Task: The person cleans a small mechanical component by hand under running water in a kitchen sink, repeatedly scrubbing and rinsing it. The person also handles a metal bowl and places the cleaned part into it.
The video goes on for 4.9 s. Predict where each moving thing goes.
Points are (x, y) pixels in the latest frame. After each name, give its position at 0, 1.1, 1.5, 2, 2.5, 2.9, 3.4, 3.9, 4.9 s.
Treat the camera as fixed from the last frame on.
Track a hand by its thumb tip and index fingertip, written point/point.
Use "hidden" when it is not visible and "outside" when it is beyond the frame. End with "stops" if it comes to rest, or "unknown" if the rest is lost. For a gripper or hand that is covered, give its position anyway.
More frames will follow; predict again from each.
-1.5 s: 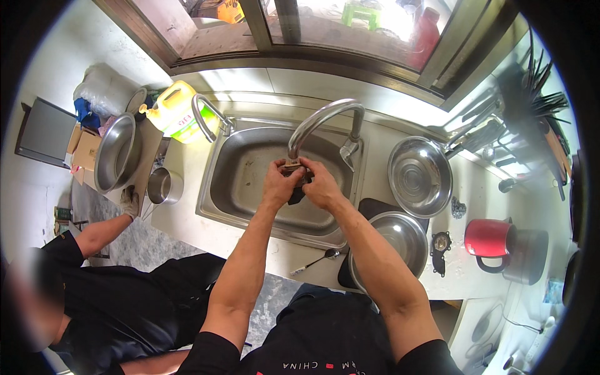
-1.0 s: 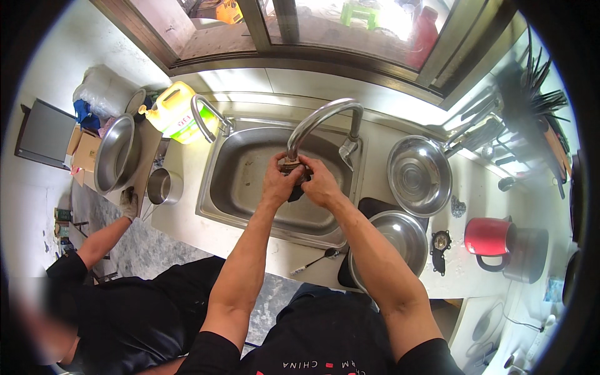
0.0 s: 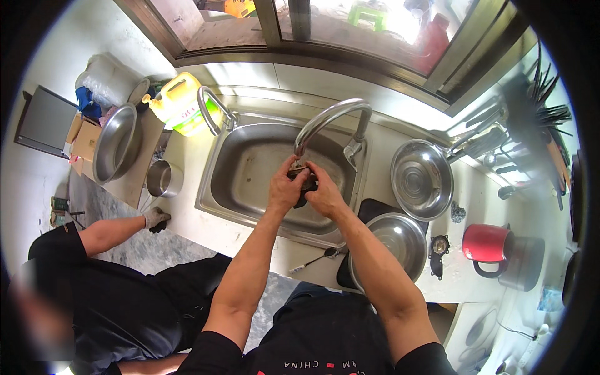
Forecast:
black thermostat housing with brass spring valve: (303, 182) (312, 239) (308, 253) (307, 250) (308, 249) (309, 250) (303, 250) stops
left hand: (307, 171)/(299, 159) (302, 235)/(313, 232) (305, 258)/(316, 249) (307, 257)/(317, 247) (307, 255)/(319, 250) (309, 255)/(321, 249) (298, 254)/(311, 247) (298, 257)/(311, 253) (307, 261)/(312, 258)
right hand: (309, 193)/(308, 162) (303, 247)/(306, 225) (299, 256)/(299, 242) (299, 249)/(300, 240) (302, 249)/(303, 242) (302, 249)/(304, 242) (296, 251)/(301, 242) (301, 255)/(301, 245) (296, 258)/(298, 248)

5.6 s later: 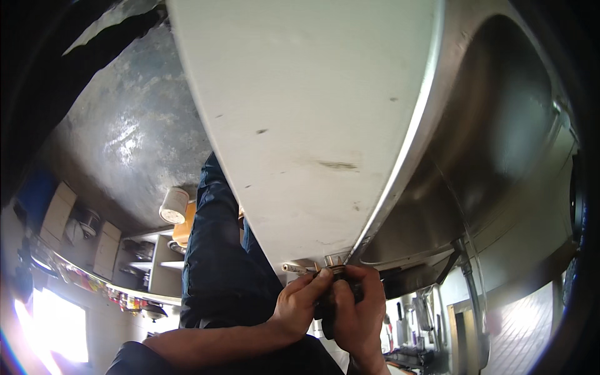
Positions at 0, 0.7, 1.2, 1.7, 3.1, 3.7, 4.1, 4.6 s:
black thermostat housing with brass spring valve: (338, 290) (343, 293) (359, 328) (403, 371) (392, 364) (401, 345) (412, 341) (412, 337)
left hand: (328, 276)/(336, 279) (329, 272)/(340, 280) (359, 334)/(364, 306) (407, 369)/(435, 361) (406, 363)/(439, 325) (415, 345)/(440, 308) (423, 348)/(451, 312) (425, 341)/(448, 309)
right hand: (337, 288)/(347, 273) (333, 304)/(352, 275) (346, 344)/(382, 327) (377, 371)/(425, 371) outside/(444, 361) (398, 362)/(449, 343) (411, 350)/(450, 334) (415, 344)/(449, 336)

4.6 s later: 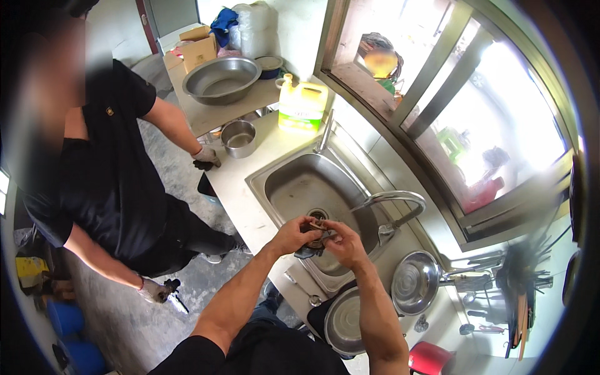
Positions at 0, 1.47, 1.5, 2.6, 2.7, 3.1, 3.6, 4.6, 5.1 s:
black thermostat housing with brass spring valve: (313, 238) (350, 218) (350, 218) (352, 221) (352, 221) (352, 220) (349, 221) (337, 222) (335, 221)
left hand: (319, 234)/(317, 224) (356, 215)/(359, 202) (356, 215)/(359, 202) (357, 217)/(359, 205) (357, 217)/(359, 205) (358, 216)/(358, 204) (354, 217)/(356, 205) (336, 214)/(343, 211) (337, 212)/(343, 210)
right hand: (328, 242)/(325, 223) (356, 226)/(359, 208) (356, 226)/(359, 208) (357, 228)/(360, 212) (357, 227)/(360, 211) (358, 226)/(360, 210) (355, 228)/(356, 210) (351, 222)/(348, 205) (350, 222)/(346, 205)

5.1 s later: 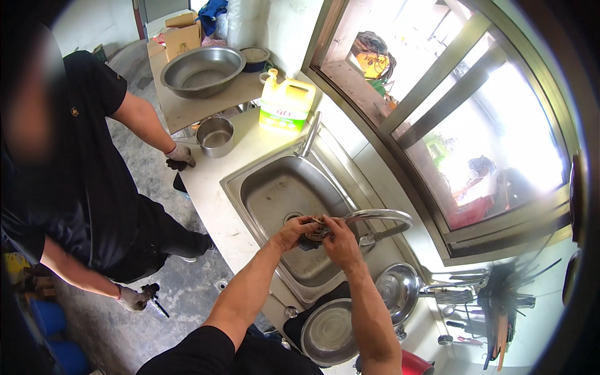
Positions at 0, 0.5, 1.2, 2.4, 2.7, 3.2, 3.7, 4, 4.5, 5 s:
black thermostat housing with brass spring valve: (314, 233) (308, 233) (280, 261) (261, 268) (263, 267) (262, 265) (263, 266) (258, 275) (315, 346) (325, 360)
left hand: (316, 224)/(322, 220) (306, 222)/(313, 220) (268, 242)/(280, 243) (252, 283)/(264, 285) (253, 286)/(266, 289) (252, 286)/(266, 288) (251, 281)/(265, 286) (248, 272)/(262, 279) (313, 326)/(314, 334) (324, 342)/(324, 344)
right hand: (329, 236)/(326, 217) (332, 242)/(331, 232) (284, 276)/(303, 248) (255, 288)/(269, 279) (258, 287)/(272, 279) (257, 285)/(271, 278) (257, 286)/(270, 278) (249, 278)/(265, 281) (324, 366)/(330, 355) outside/(348, 369)

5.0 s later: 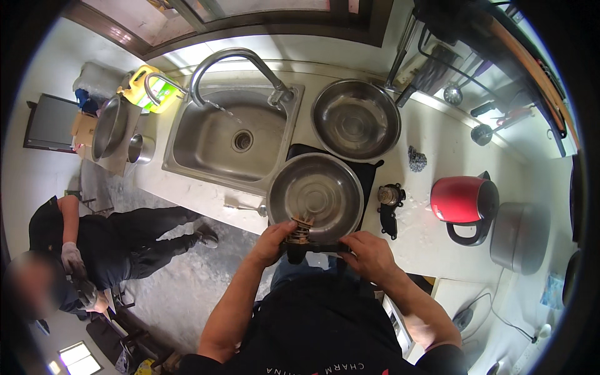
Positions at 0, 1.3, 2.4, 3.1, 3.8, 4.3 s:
black thermostat housing with brass spring valve: (302, 243) (318, 211) stops
left hand: (290, 222)/(305, 224) (258, 213)/(257, 208) (277, 263)/(271, 264) (240, 277)/(240, 291) (244, 272)/(242, 285) (243, 273)/(241, 285)
right hand: (343, 255)/(343, 241) (333, 233)/(344, 229) (367, 262)/(368, 272) (359, 251)/(362, 253) (330, 233)/(345, 224) (330, 232)/(341, 225)

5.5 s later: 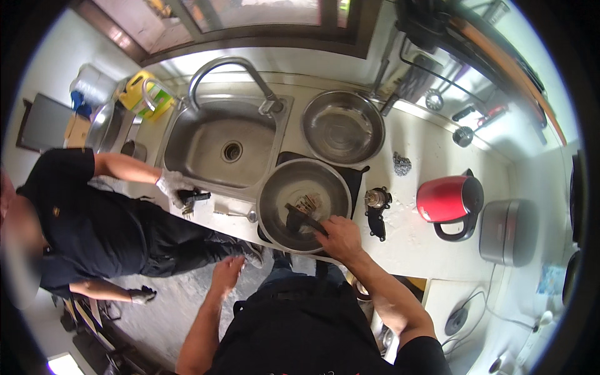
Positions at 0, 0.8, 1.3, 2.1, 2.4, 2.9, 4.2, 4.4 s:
black thermostat housing with brass spring valve: (301, 217) (288, 212) (284, 210) (298, 215) (307, 225) stops
left hand: (242, 258)/(241, 269) (270, 199)/(274, 189) (263, 201)/(266, 191) (257, 201)/(256, 192) (247, 249)/(245, 242) (233, 292)/(230, 293) (230, 283)/(235, 291) (231, 282)/(236, 291)
right hand: (318, 234)/(323, 227) (326, 212)/(314, 206) (322, 211)/(311, 206) (324, 225)/(327, 215) (323, 236)/(329, 228) (324, 243)/(338, 231) (341, 259)/(345, 263) (328, 262)/(329, 255)

